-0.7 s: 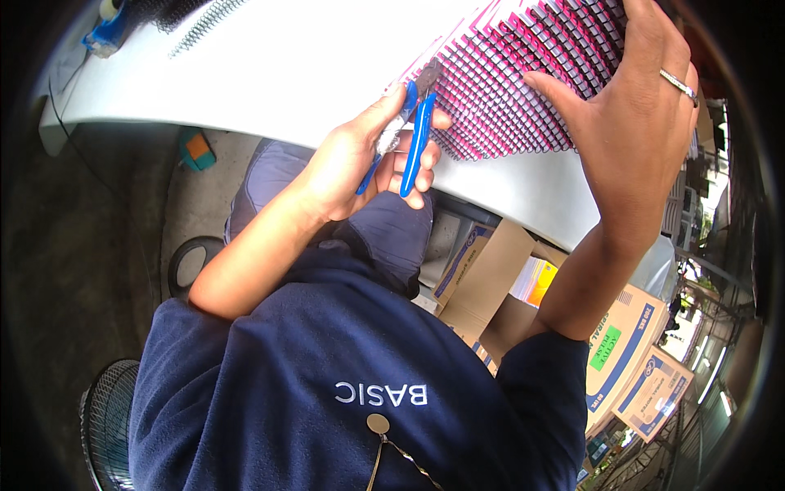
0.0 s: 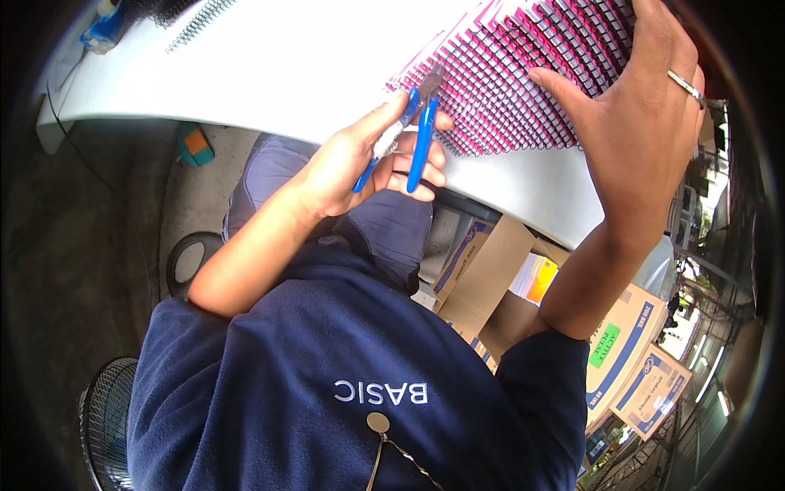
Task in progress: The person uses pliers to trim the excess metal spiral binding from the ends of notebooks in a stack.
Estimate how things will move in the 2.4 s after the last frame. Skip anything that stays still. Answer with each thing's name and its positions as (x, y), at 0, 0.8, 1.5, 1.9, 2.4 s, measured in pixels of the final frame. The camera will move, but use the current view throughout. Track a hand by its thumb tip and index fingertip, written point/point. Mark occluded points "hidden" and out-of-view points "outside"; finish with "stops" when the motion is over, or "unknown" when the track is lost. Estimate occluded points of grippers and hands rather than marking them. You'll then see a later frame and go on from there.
blue-handled cutting pliers: (410, 124) (399, 121) (398, 123) (399, 106) (386, 130)
left hand: (389, 88)/(447, 125) (377, 88)/(439, 122) (391, 101)/(422, 121) (398, 108)/(409, 121) (380, 99)/(414, 129)

